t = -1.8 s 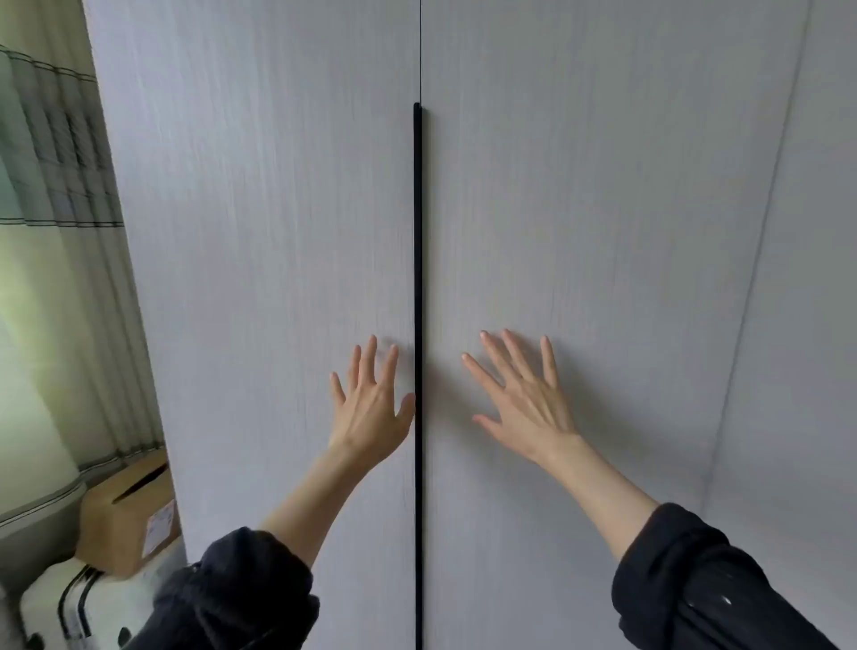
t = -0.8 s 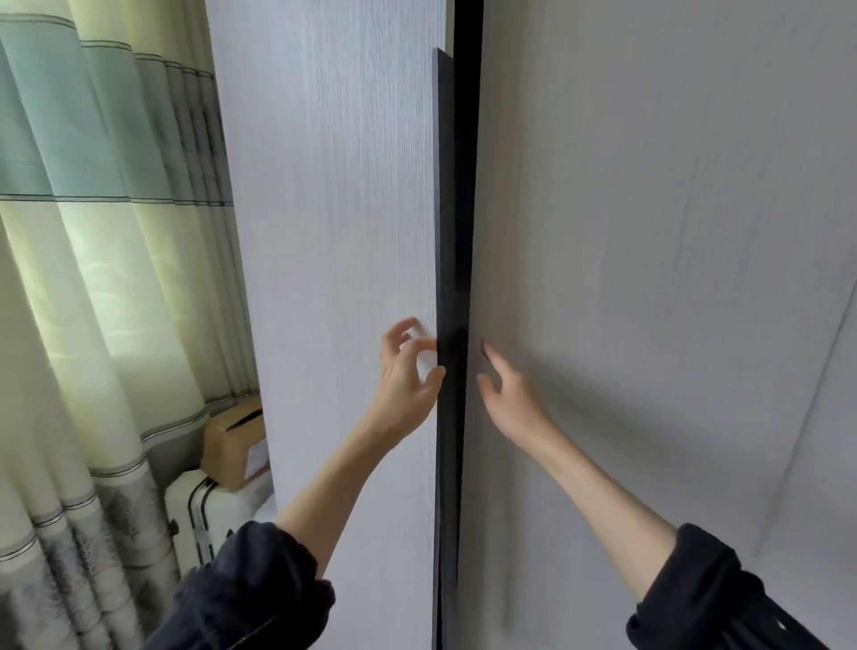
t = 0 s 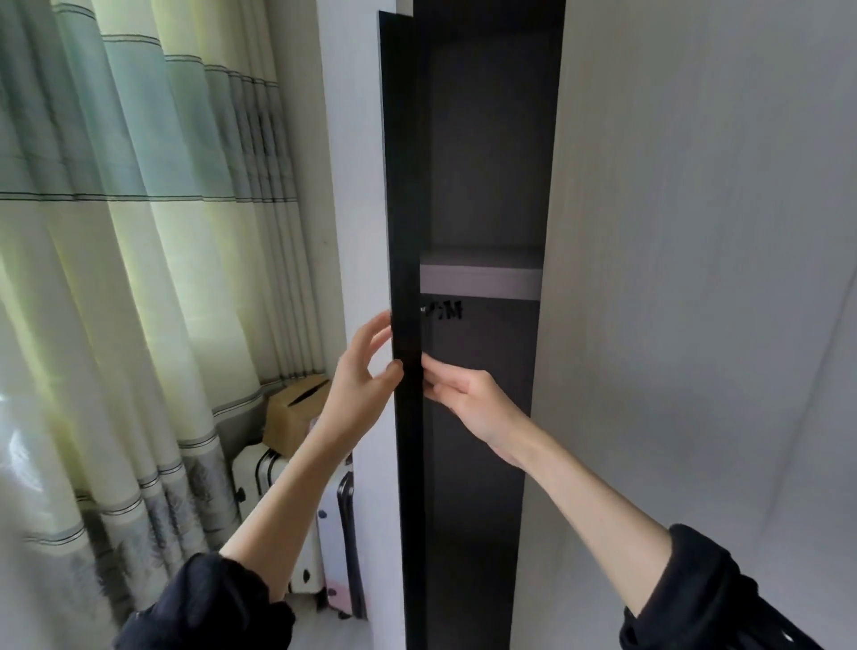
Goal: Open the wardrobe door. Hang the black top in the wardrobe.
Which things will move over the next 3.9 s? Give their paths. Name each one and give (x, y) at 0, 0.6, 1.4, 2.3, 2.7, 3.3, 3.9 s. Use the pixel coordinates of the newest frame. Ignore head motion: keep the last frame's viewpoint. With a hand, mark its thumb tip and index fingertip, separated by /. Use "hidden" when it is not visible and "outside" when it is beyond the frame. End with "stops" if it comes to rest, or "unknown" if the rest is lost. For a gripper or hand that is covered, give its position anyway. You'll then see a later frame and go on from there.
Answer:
wardrobe door with long black handle: (375, 295) (253, 322) (289, 282) (289, 282) hidden hidden hidden
plain wardrobe door without handle: (690, 308) (690, 308) (690, 308) (701, 327) outside outside outside
left hand: (399, 360)/(402, 310) (96, 376)/(158, 366) (501, 319)/(493, 302) (597, 327)/(634, 321) outside outside unknown
right hand: (434, 388)/(416, 354) (201, 390)/(204, 365) (581, 359)/(581, 314) (642, 391)/(667, 341) outside outside unknown

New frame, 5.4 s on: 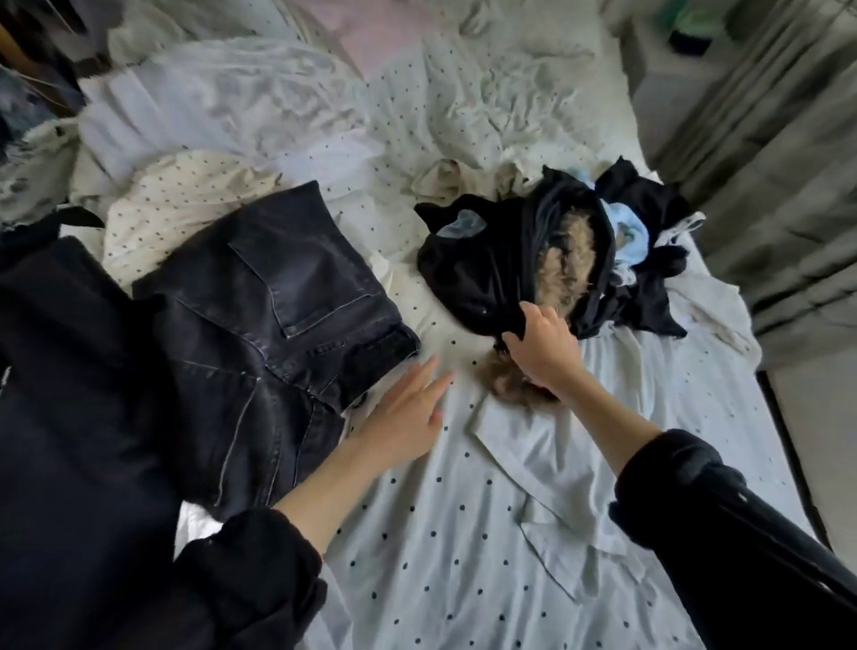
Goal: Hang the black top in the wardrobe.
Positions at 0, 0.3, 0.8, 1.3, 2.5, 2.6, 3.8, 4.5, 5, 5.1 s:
black long-sleeved top: (475, 275) (478, 276) (527, 277) (736, 615) (620, 554) (615, 517) (654, 544) (571, 517) (617, 555) (615, 551)
left hand: (440, 400)/(451, 363) (444, 399)/(458, 365) (468, 394)/(472, 345) (672, 527)/(648, 494) (638, 542)/(634, 530) (633, 493)/(637, 475) (745, 619)/(729, 622) (548, 468)/(555, 439) (575, 548)/(583, 539) (567, 573)/(570, 565)
right hand: (507, 331)/(524, 300) (516, 291)/(522, 298) (571, 333)/(581, 376) outside (643, 648)/outside (710, 633)/(705, 625) outside (628, 461)/(623, 479) (761, 565)/(775, 541) (701, 496)/(713, 468)

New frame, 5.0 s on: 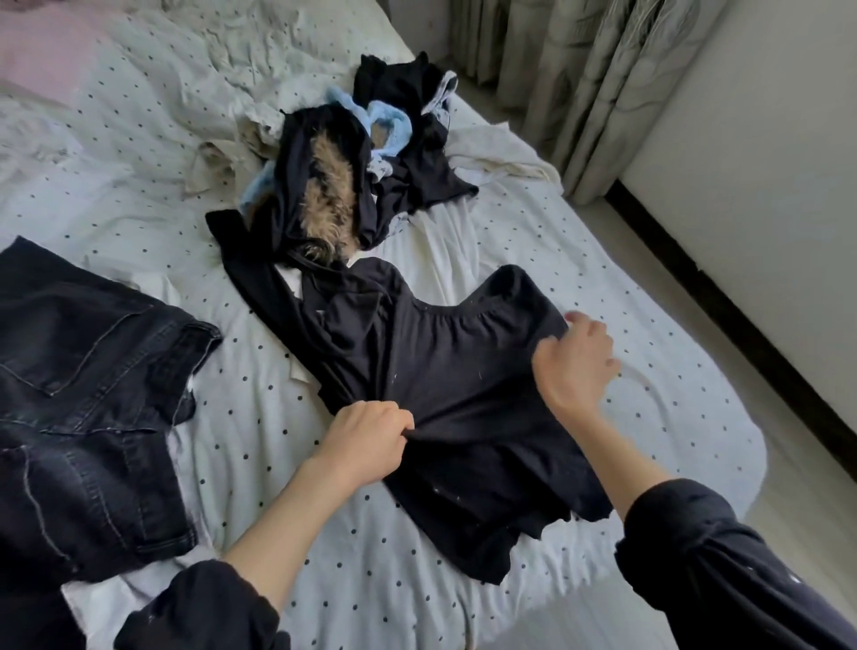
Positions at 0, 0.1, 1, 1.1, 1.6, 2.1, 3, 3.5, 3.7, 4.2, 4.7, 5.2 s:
black long-sleeved top: (449, 402) (442, 401) (485, 451) (507, 453) outside hidden hidden hidden hidden hidden hidden hidden
left hand: (403, 418)/(419, 407) (407, 442)/(420, 433) (476, 370)/(472, 367) (508, 353)/(518, 332) outside unknown
right hand: (557, 343)/(569, 317) (486, 317)/(491, 288) (563, 342)/(561, 343) (602, 326)/(596, 326) unknown

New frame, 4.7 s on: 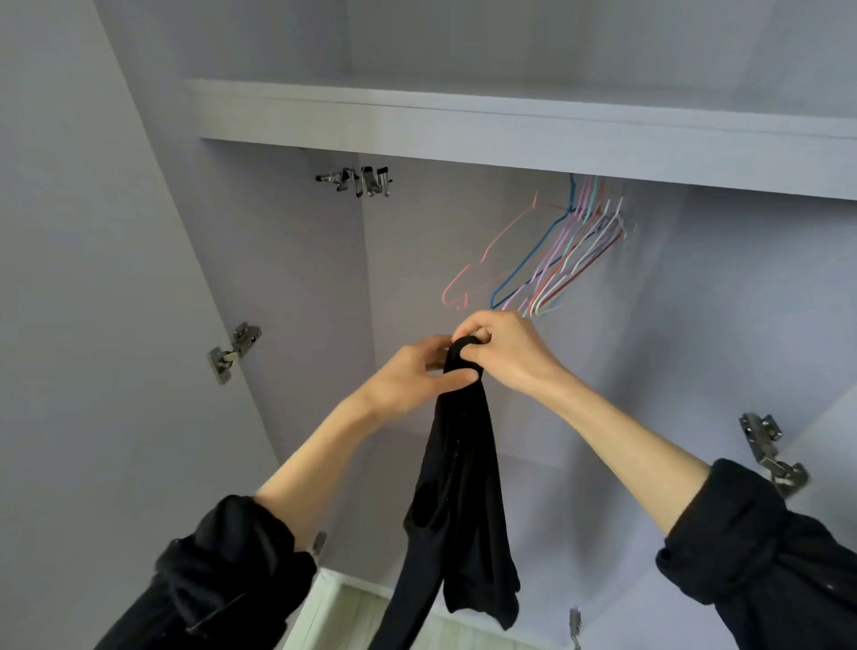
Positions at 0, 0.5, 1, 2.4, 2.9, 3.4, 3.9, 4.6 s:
black long-sleeved top: (462, 496) (458, 439) (420, 424) (384, 432) (402, 456) (415, 470) (411, 496) (421, 507)
white wire hanger: hidden hidden hidden (537, 252) (605, 272) (624, 365) (591, 463) (535, 452)
left hand: (469, 379)/(467, 359) (444, 327)/(445, 326) (380, 293)/(389, 293) (369, 325)/(382, 329) (378, 345)/(400, 345) (394, 369)/(412, 368) (405, 385)/(417, 389) (399, 390)/(400, 399)
right hand: (467, 349)/(451, 341) (512, 354)/(509, 351) (489, 341)/(489, 343) (532, 277)/(529, 271) (589, 306)/(583, 288) (600, 386)/(616, 410) (580, 448)/(566, 438) (565, 422)/(554, 440)

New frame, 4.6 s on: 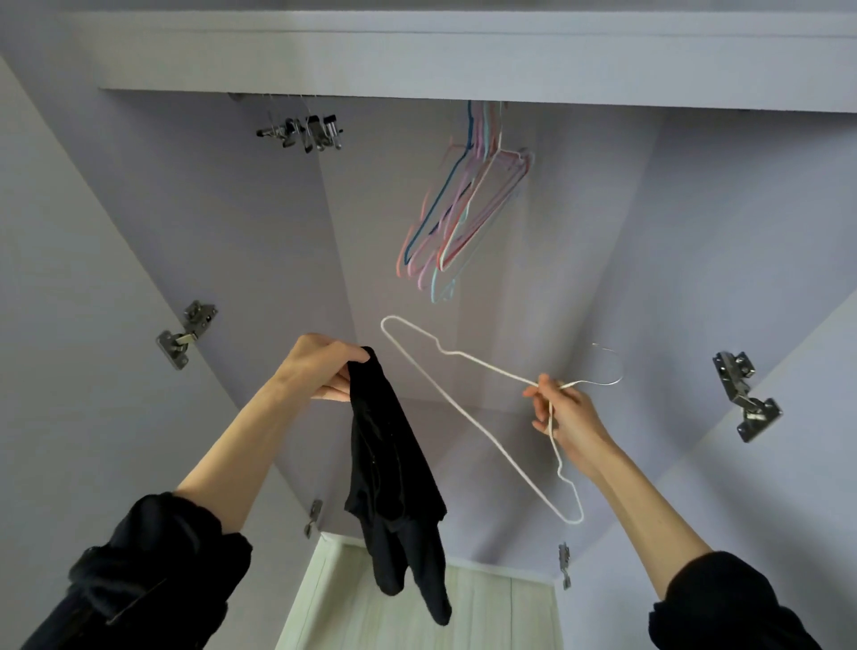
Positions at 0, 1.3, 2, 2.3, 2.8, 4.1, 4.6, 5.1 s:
black long-sleeved top: (392, 476) (370, 474) (403, 462) (402, 458) (400, 486) (340, 440) (390, 445) (542, 520)
white wire hanger: (509, 409) (411, 376) (412, 367) (441, 357) (401, 348) (327, 279) (401, 311) (523, 394)
left hand: (361, 360)/(363, 369) (268, 289)/(274, 301) (318, 348)/(311, 362) (238, 352)/(241, 354) (336, 366)/(347, 374) (241, 301)/(250, 306) (319, 315)/(325, 322) (450, 371)/(459, 372)
right hand: (538, 376)/(527, 396) (459, 364)/(468, 382) (398, 332)/(418, 361) (439, 327)/(462, 354) (393, 314)/(410, 352) (487, 317)/(494, 291) (536, 323)/(525, 319) (639, 438)/(644, 438)

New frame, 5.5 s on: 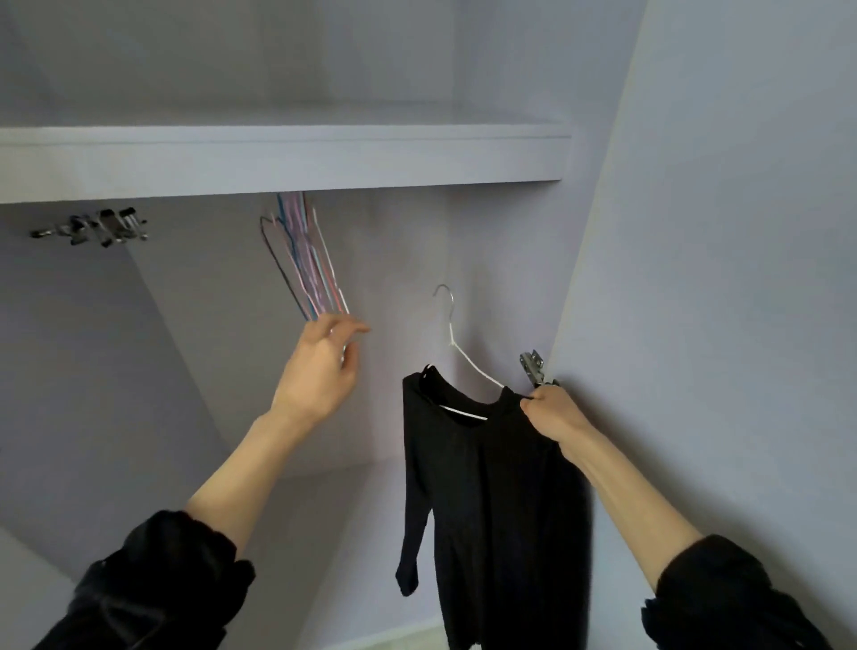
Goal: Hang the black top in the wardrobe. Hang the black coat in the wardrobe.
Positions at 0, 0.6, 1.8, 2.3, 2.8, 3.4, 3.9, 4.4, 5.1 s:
black long-sleeved top: (495, 516) (438, 327) (473, 364) hidden hidden hidden hidden hidden hidden
white wire hanger: (459, 375) (451, 226) (472, 244) hidden hidden hidden hidden hidden hidden
left hand: (343, 346)/(363, 329) (316, 250)/(352, 175) (218, 500)/(211, 449) unknown
right hand: (527, 403)/(529, 411) (481, 276)/(478, 278) (288, 435)/(280, 412) unknown

